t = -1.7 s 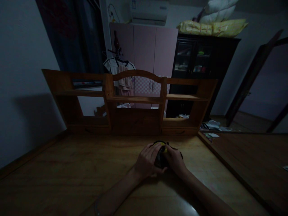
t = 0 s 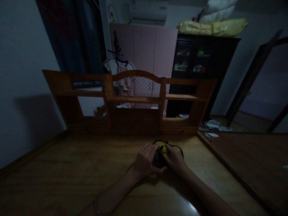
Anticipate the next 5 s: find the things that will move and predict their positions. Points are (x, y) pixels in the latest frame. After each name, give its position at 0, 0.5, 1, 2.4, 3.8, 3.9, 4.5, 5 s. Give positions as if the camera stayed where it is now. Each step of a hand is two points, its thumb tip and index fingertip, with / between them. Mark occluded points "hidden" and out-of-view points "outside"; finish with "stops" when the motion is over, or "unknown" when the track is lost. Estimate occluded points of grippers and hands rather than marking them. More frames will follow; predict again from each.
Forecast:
left hand: (166, 169)/(162, 147) (163, 161)/(157, 143) (163, 163)/(158, 143) (162, 164)/(160, 146) (164, 166)/(160, 146) (164, 167)/(161, 147) (161, 161)/(157, 143) (159, 159)/(156, 142)
right hand: (164, 153)/(162, 149) (164, 150)/(162, 152) (165, 153)/(160, 146) (162, 154)/(159, 145) (162, 155)/(158, 144) (162, 155)/(158, 143) (162, 152)/(159, 142) (159, 151)/(158, 145)

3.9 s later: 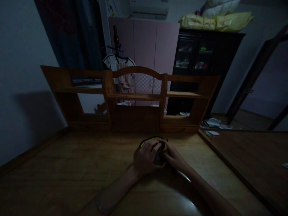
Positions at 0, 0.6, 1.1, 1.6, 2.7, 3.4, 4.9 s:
left hand: (165, 164)/(162, 145) (162, 158)/(158, 141) (160, 156)/(157, 139) (161, 159)/(160, 142) (164, 162)/(161, 143) (166, 165)/(164, 145) (168, 167)/(159, 138)

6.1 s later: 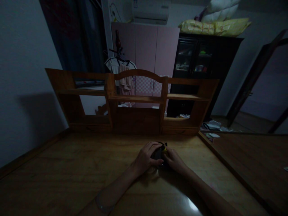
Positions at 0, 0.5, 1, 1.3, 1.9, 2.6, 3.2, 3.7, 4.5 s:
yellow and gray cleaning cloth: (165, 152) (165, 152) (165, 150) (165, 150) (165, 151) (164, 151) (166, 148) (174, 141) (165, 147)
left hand: (164, 163)/(163, 145) (161, 153)/(162, 146) (167, 166)/(163, 141) (163, 164)/(163, 143) (165, 169)/(165, 146) (164, 167)/(164, 145) (165, 162)/(160, 142) (165, 162)/(159, 142) (164, 158)/(156, 140)
right hand: (163, 154)/(159, 149) (164, 152)/(160, 151) (164, 150)/(162, 153) (164, 151)/(162, 152) (164, 155)/(162, 143) (165, 152)/(161, 145) (166, 145)/(165, 150) (189, 134)/(181, 135) (167, 146)/(165, 142)

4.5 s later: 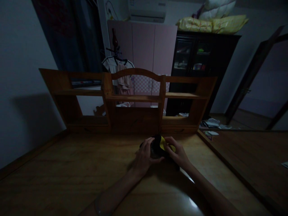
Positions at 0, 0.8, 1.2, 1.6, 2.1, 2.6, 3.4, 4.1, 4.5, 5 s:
clear glass ashtray: (156, 151) (157, 150) (155, 148) (156, 148) (157, 153) (157, 152) (156, 152) (157, 155) stops
yellow and gray cleaning cloth: (164, 146) (166, 149) (174, 138) (176, 142) (169, 145) (170, 145) (170, 146) (170, 148) (172, 150) (173, 150)
left hand: (163, 157)/(155, 139) (163, 157)/(155, 139) (161, 155)/(152, 138) (161, 156)/(153, 138) (163, 161)/(159, 142) (162, 159)/(158, 142) (162, 159)/(157, 141) (163, 165)/(161, 146) stops
right hand: (166, 145)/(164, 141) (165, 142)/(160, 144) (188, 131)/(182, 132) (173, 140)/(169, 140) (162, 150)/(160, 141) (163, 149)/(159, 137) (162, 146)/(162, 142) (161, 151)/(158, 146) (161, 152)/(159, 147) (163, 151)/(161, 151)

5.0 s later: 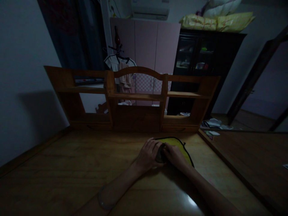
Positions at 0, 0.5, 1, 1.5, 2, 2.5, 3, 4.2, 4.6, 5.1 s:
right hand: (164, 149)/(162, 149) (164, 149)/(162, 149) (163, 149)/(162, 146) (163, 149)/(160, 142) (164, 149)/(161, 143) (164, 149)/(161, 144) (165, 149)/(161, 145) (165, 150)/(160, 144) (165, 151)/(160, 144) (166, 150)/(163, 147)

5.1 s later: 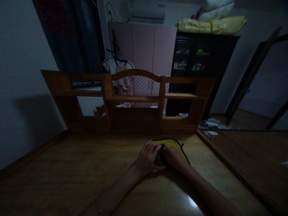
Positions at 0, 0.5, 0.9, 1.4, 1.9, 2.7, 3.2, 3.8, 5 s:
yellow and gray cleaning cloth: (173, 149) (173, 149) (174, 149) (173, 150) (173, 149) (172, 148) (171, 149) (172, 149) (172, 159)

